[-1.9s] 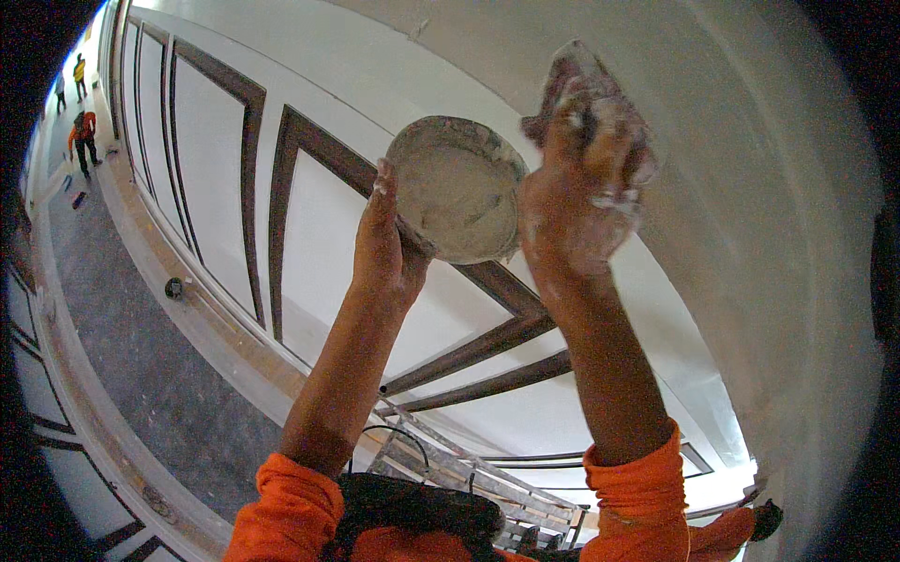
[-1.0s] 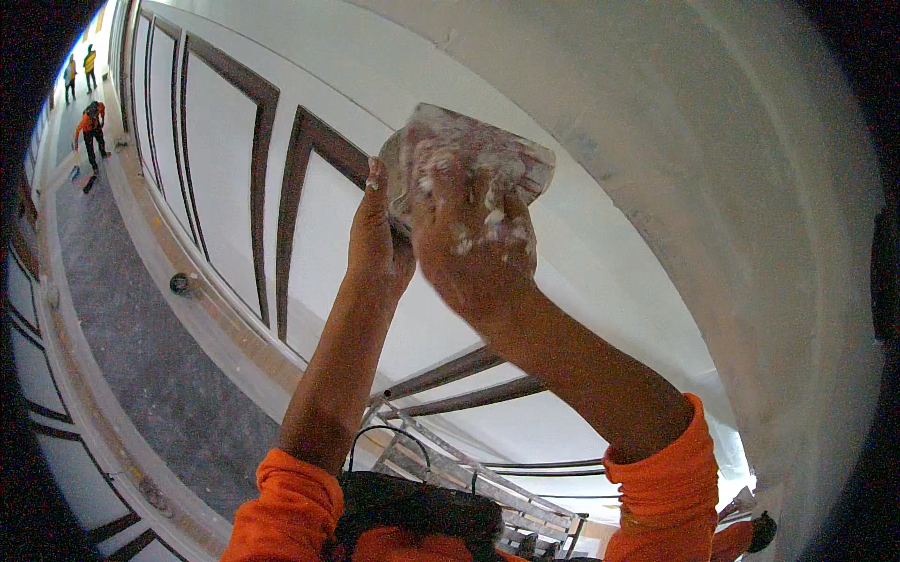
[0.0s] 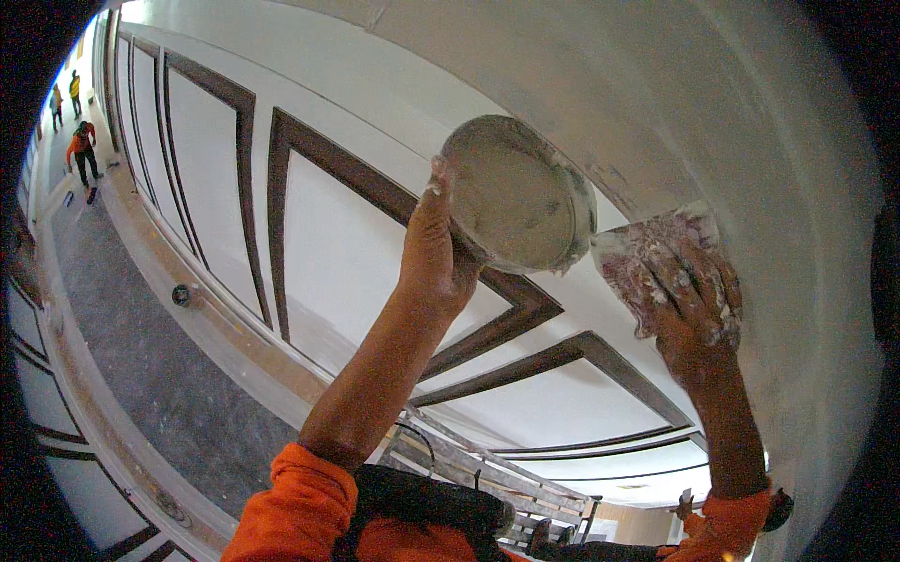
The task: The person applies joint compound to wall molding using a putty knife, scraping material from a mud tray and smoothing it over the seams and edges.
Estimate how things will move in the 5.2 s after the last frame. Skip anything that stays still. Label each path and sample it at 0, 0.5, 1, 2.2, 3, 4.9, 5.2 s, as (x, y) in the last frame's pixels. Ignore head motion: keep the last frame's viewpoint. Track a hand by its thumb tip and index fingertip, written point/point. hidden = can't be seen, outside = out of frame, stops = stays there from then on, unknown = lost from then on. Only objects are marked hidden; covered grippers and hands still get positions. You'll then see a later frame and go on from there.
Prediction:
round bowl of joint compound: (515, 194) (443, 175) (412, 211) (448, 243) (448, 401) (570, 477) (537, 461)
flat putty scraper blade: (655, 260) (579, 123) (487, 214) (491, 284) (485, 436) (598, 477) (565, 494)
left hand: (430, 165)/(476, 155) (366, 154)/(407, 145) (361, 193)/(400, 182) (377, 227)/(418, 221) (412, 408)/(414, 381) (561, 457)/(559, 449) (538, 438)/(538, 436)
right hand: (649, 308)/(639, 266) (554, 181)/(568, 113) (474, 258)/(484, 209) (489, 313)/(496, 279) (505, 440)/(517, 424) (608, 488)/(602, 477) (567, 494)/(551, 473)

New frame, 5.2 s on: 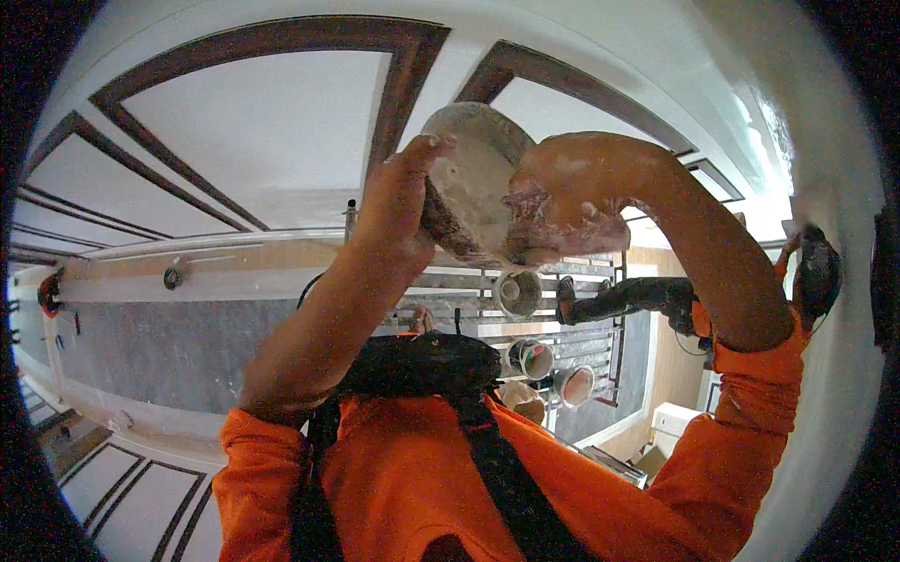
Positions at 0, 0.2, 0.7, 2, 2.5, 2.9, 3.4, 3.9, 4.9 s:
round bowl of joint compound: (475, 183) (435, 176) (247, 49) (164, 13) (148, 15) (148, 17) (149, 18) outside (305, 134)
flat putty scraper blade: (555, 232) (508, 220) outside hidden hidden hidden hidden outside (366, 170)
left hand: (447, 137)/(462, 142) (408, 141)/(428, 148) (160, 84)/(217, 52) (109, 40)/(148, 5) unknown
right hand: (557, 230)/(517, 201) (491, 208)/(459, 187) (378, 18)/outside unknown

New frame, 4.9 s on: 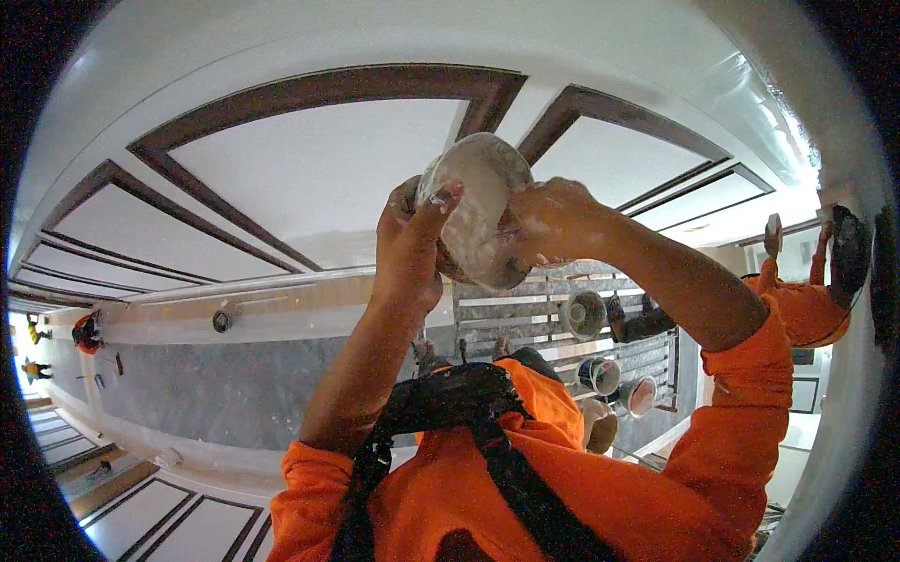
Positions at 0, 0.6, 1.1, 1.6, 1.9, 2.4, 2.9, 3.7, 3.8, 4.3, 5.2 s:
round bowl of joint compound: (475, 211) (501, 202) (499, 216) (460, 142) (464, 18) (435, 29) (391, 24) (420, 46) (445, 29) (520, 21) (559, 44)
flat putty scraper blade: (515, 236) (560, 203) (536, 263) (584, 139) outside outside outside (574, 12) outside outside outside
left hand: (453, 185)/(441, 177) (430, 196)/(438, 175) (464, 198)/(468, 199) (379, 128)/(430, 114) (330, 7)/outside (305, 29)/(367, 11) (288, 28)/(355, 2) (313, 40)/(376, 17) (338, 17)/(396, 4) outside (478, 5)/(526, 9)
right hand: (525, 251)/(522, 232) (569, 217)/(555, 200) (526, 261)/(505, 247) (640, 170)/(598, 119) outside outside outside (530, 59)/(529, 34) (594, 15)/outside outside (646, 30)/outside

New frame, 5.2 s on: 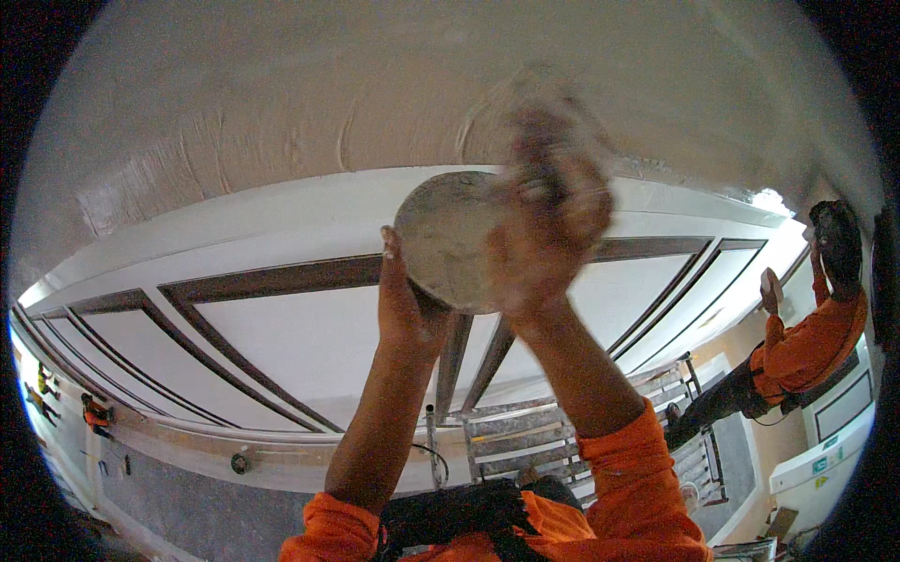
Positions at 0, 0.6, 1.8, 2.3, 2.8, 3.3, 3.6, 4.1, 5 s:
round bowl of joint compound: (456, 242) (344, 280) (516, 243) (519, 254) (504, 267) (485, 236) (511, 252) (556, 253) (518, 347)
flat putty scraper blade: (555, 133) (394, 212) (630, 155) (604, 174) (575, 213) (519, 227) (682, 181) (667, 166) (552, 378)
left hand: (379, 233)/(429, 214) (298, 260)/(345, 229) (442, 237)/(479, 224) (460, 246)/(490, 233) (470, 241)/(501, 226) (407, 244)/(445, 219) (433, 244)/(464, 234) (493, 242)/(516, 232) (482, 352)/(469, 334)
right hand: (499, 214)/(506, 173) (381, 288)/(354, 265) (576, 213)/(596, 194) (588, 214)/(596, 204) (562, 261)/(570, 249) (495, 289)/(503, 262) (644, 200)/(652, 192) (631, 207)/(652, 185) (561, 386)/(554, 374)

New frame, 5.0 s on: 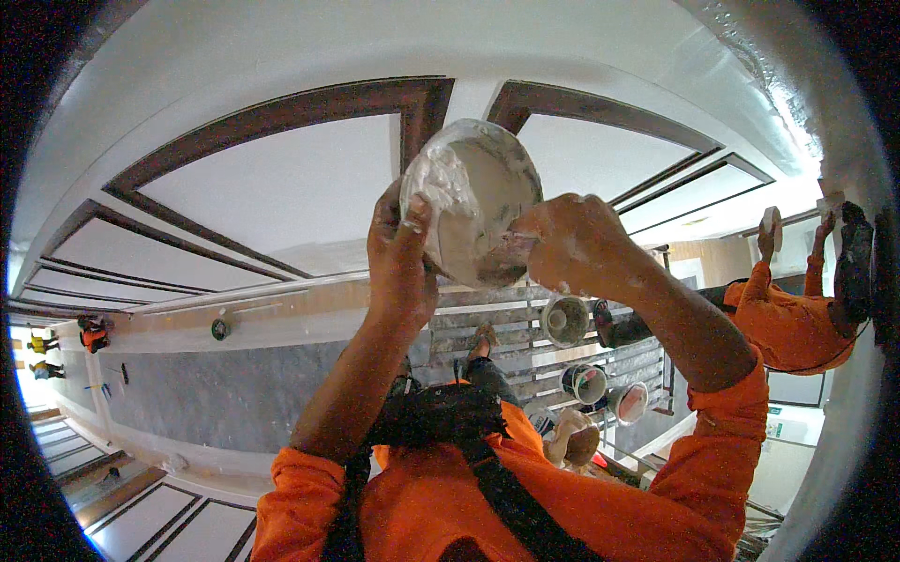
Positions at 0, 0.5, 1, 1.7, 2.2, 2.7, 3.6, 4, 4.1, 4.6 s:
round bowl of joint compound: (471, 204) (514, 232) (598, 228) (615, 159) (579, 93) (564, 87) (485, 78) (576, 125) (507, 105) (507, 126)
flat putty scraper blade: (512, 250) (561, 263) (609, 261) (705, 179) (701, 107) (693, 89) (609, 65) (559, 52) (664, 90) (558, 121)
left hand: (417, 206)/(413, 180) (481, 244)/(460, 209) (584, 214)/(564, 204) (570, 123)/(581, 130) (526, 57)/(563, 63) (499, 47)/(539, 54) (426, 52)/(483, 53) (419, 55)/(471, 50) (424, 73)/(467, 67) (439, 101)/(481, 92)
right hand: (521, 264)/(516, 245) (603, 243)/(574, 227) (621, 237)/(603, 222) (705, 204)/(715, 181) (683, 121)/(705, 108) (652, 94)/(679, 80) (541, 110)/(588, 64) (498, 94)/(545, 45) (600, 106)/(648, 76) (528, 184)/(541, 135)

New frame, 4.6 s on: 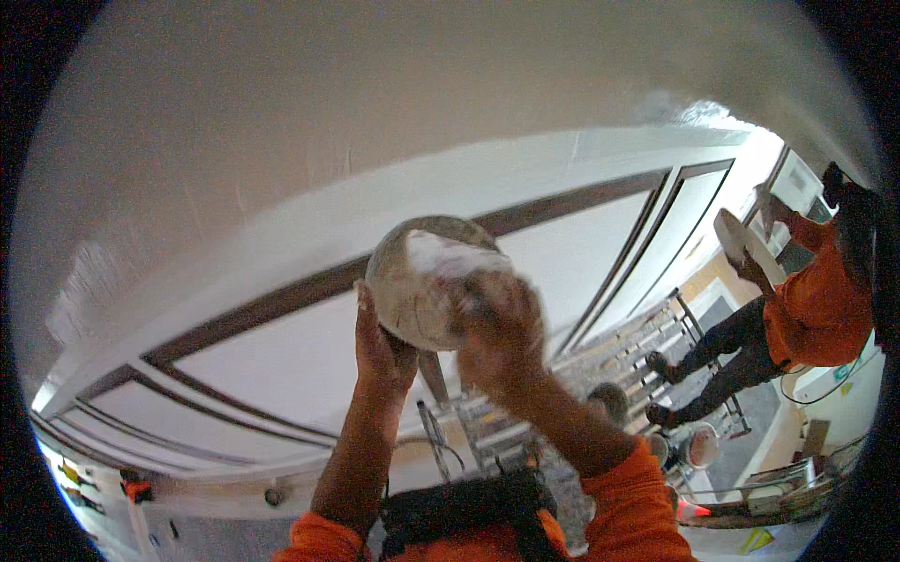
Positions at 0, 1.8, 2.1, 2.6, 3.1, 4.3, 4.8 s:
round bowl of joint compound: (425, 284) (640, 188) (601, 199) (551, 219) (540, 203) (611, 263) (629, 219)
flat putty scraper blade: (457, 264) (614, 139) (718, 142) (653, 140) (682, 116) (630, 289) (660, 216)
left hand: (361, 286)/(399, 263) (547, 177)/(570, 169) (542, 191)/(561, 185) (498, 216)/(522, 205) (471, 196)/(496, 185) (584, 247)/(585, 254) (601, 202)/(605, 212)
right hand: (455, 325)/(444, 284) (595, 182)/(620, 158) (683, 156)/(699, 142) (609, 173)/(631, 151) (648, 140)/(673, 116) (638, 284)/(626, 281) (682, 215)/(665, 208)

